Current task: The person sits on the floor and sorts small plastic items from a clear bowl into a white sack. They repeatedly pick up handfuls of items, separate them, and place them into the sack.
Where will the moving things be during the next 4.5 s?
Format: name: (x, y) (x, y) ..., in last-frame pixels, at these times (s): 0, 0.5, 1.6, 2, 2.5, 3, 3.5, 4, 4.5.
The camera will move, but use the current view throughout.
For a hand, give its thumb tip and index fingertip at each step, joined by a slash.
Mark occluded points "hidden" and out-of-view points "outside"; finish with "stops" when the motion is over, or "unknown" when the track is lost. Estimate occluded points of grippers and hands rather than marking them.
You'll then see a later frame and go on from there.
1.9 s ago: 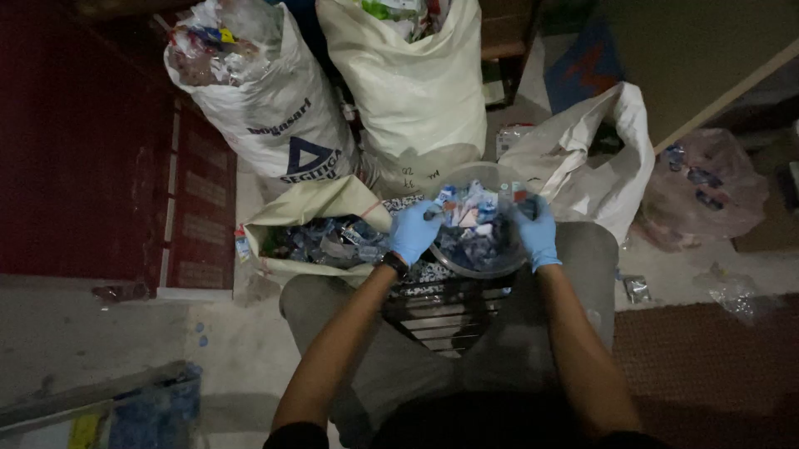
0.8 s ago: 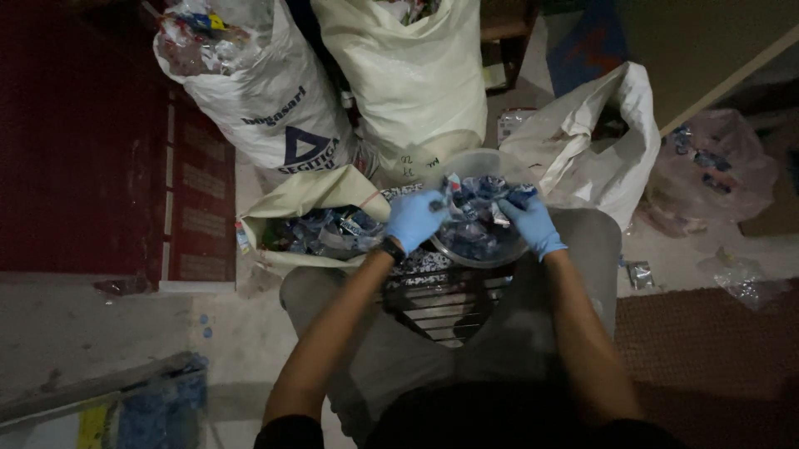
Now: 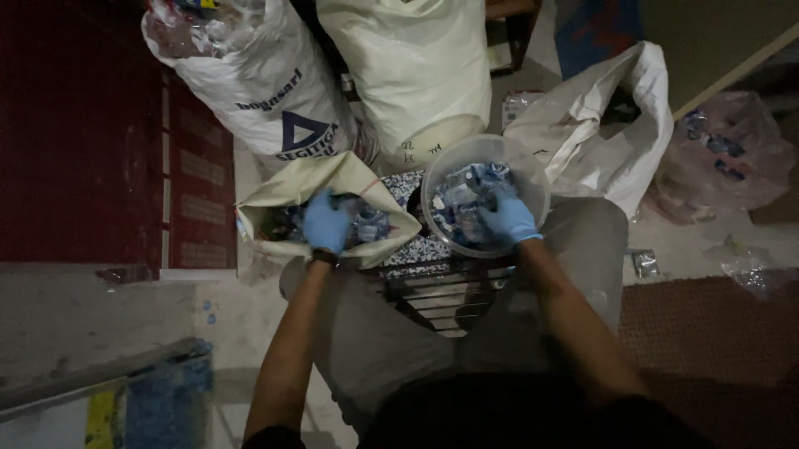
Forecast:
handful of blue plastic scraps: hidden hidden hidden (495, 196) (318, 192) hidden hidden hidden hidden
crumpled clear plastic wrapper: hidden hidden hidden hidden (465, 219) (465, 219) (467, 203) (380, 202) (342, 210)
left hand: (349, 202)/(332, 189) (395, 206)/(400, 179) (456, 195)/(450, 172) (496, 211)/(475, 184) (317, 207)/(304, 202) (383, 211)/(379, 193) (470, 210)/(463, 196) (357, 181)/(353, 167) (362, 226)/(359, 215)
right hand: (476, 210)/(487, 196) (487, 202)/(487, 192) (530, 187)/(535, 181) (532, 188)/(533, 177) (496, 185)/(503, 184) (494, 217)/(500, 216) (479, 204)/(476, 196) (509, 188)/(507, 185) (504, 190)/(504, 185)

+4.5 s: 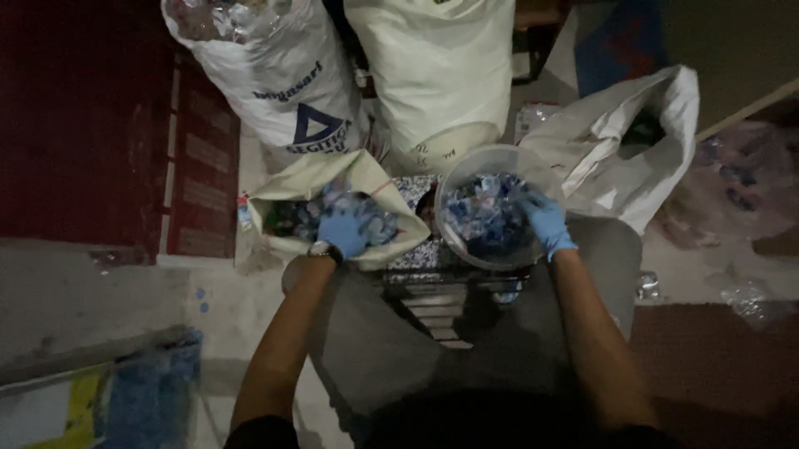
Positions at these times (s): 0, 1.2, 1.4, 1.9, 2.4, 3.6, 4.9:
handful of blue plastic scraps: hidden hidden (472, 207) (413, 202) hidden hidden hidden
small white and orange wrapper: hidden hidden hidden hidden hidden (493, 230) (459, 223)
left hand: (370, 227)/(368, 215) (430, 226)/(434, 216) (468, 222)/(463, 197) (412, 201)/(406, 191) (335, 230)/(320, 207) (475, 238)/(475, 229) (457, 231)/(454, 213)
right hand: (518, 200)/(518, 194) (486, 230)/(490, 218) (494, 209)/(498, 201) (474, 228)/(480, 221) (452, 253)/(447, 244) (494, 216)/(488, 206) (470, 237)/(465, 225)

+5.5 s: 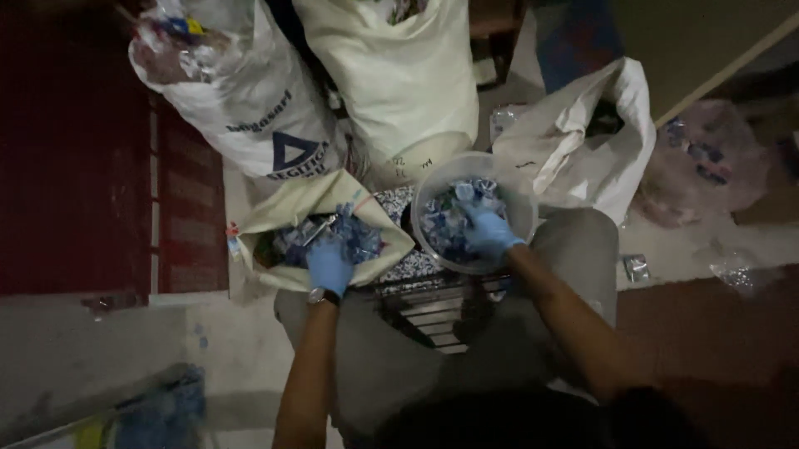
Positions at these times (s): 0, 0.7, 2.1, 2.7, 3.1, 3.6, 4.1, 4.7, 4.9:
blue and clear Aqua label: hidden hidden hidden hidden hidden (447, 222) (421, 228) (368, 240) (372, 242)
left hand: (347, 247)/(342, 247) (409, 236)/(411, 215) (303, 247)/(296, 239) (409, 232)/(417, 215) (466, 220)/(460, 197) (438, 218)/(442, 207) (409, 225)/(411, 216) (356, 242)/(354, 235) (360, 241)/(358, 235)
right hand: (463, 222)/(456, 203) (468, 215)/(471, 202) (489, 200)/(488, 195) (479, 212)/(482, 203) (474, 221)/(472, 208) (492, 211)/(491, 202) (494, 215)/(493, 214) (496, 208)/(496, 206) (507, 204)/(507, 195)

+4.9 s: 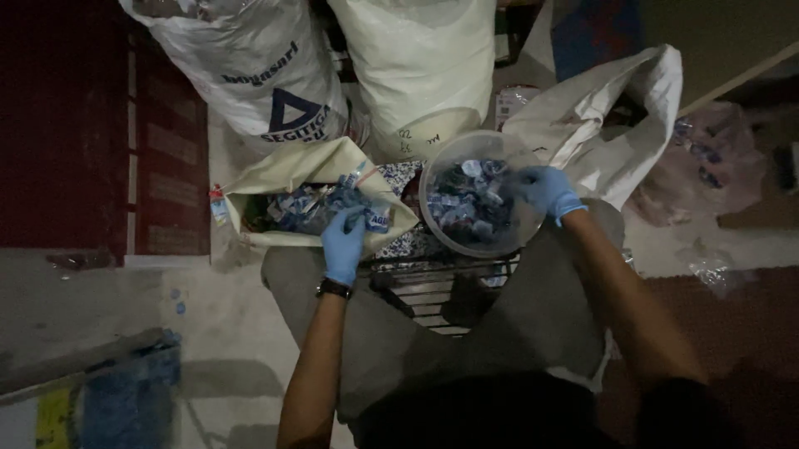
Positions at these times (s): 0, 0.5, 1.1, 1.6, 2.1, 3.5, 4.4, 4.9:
left hand: (363, 216)/(361, 209) (366, 218)/(365, 210) (364, 220)/(365, 207) (366, 215)/(367, 206) (368, 208)/(372, 202) (369, 213)/(369, 204) (361, 214)/(362, 192) (384, 223)/(388, 198)
right hand: (517, 189)/(516, 180) (588, 174)/(591, 175) (677, 124)/(688, 105) (470, 190)/(486, 180) (474, 192)/(481, 191) unknown

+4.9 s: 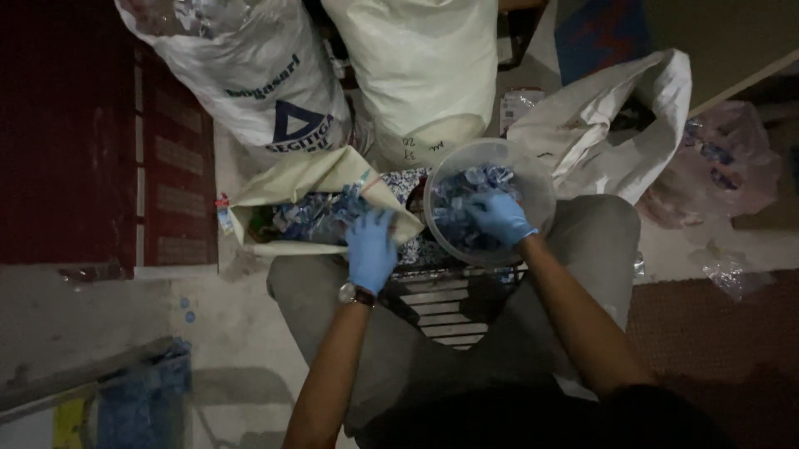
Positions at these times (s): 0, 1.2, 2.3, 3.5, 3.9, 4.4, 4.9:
handful of blue plastic scraps: hidden (463, 210) (358, 216) hidden hidden hidden hidden
left hand: (391, 241)/(395, 216) (450, 207)/(448, 200) (380, 233)/(377, 228) (461, 224)/(466, 207) (495, 215)/(491, 200) (470, 195)/(471, 189) (438, 181)/(436, 173)
right hand: (465, 206)/(470, 206) (481, 204)/(492, 193) (481, 197)/(484, 191) (513, 191)/(507, 188) (508, 199)/(503, 192) (513, 195)/(514, 178) (468, 220)/(470, 211)

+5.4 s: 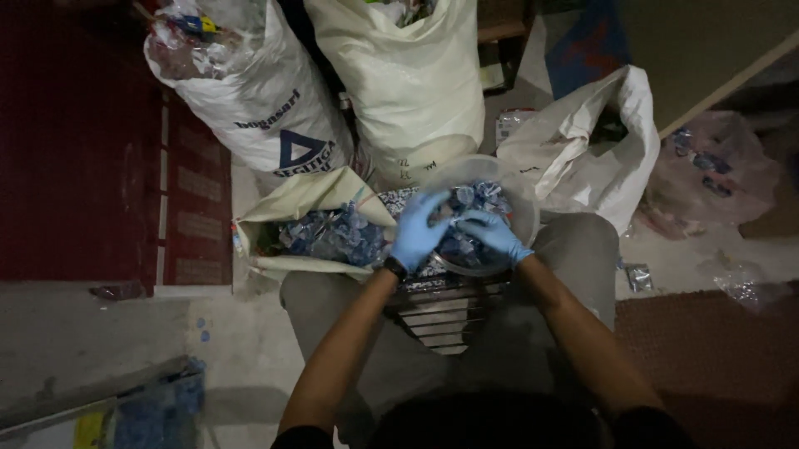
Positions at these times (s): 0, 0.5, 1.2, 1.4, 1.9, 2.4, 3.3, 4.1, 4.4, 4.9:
handful of blue plastic scraps: (447, 218) (406, 211) (356, 241) hidden hidden hidden hidden hidden hidden hidden
handful of blue plastic scraps: hidden hidden hidden hidden (480, 202) (469, 204) (482, 204) (483, 211) (486, 209) (366, 244)
left hand: (450, 215)/(446, 193) (410, 208)/(408, 197) (369, 246)/(360, 252) (375, 246)/(374, 242) (397, 245)/(403, 234) (468, 226)/(457, 190) (475, 219)/(481, 214) (470, 231)/(474, 229) (474, 235)/(476, 233) (365, 231)/(365, 236)
right hand: (459, 228)/(459, 218) (481, 212)/(478, 208) (462, 257)/(462, 252) (465, 246)/(464, 237) (469, 211)/(474, 203) (476, 206)/(479, 193) (483, 216)/(478, 199) (480, 210)/(479, 201) (481, 208)/(481, 199) (490, 217)/(490, 206)

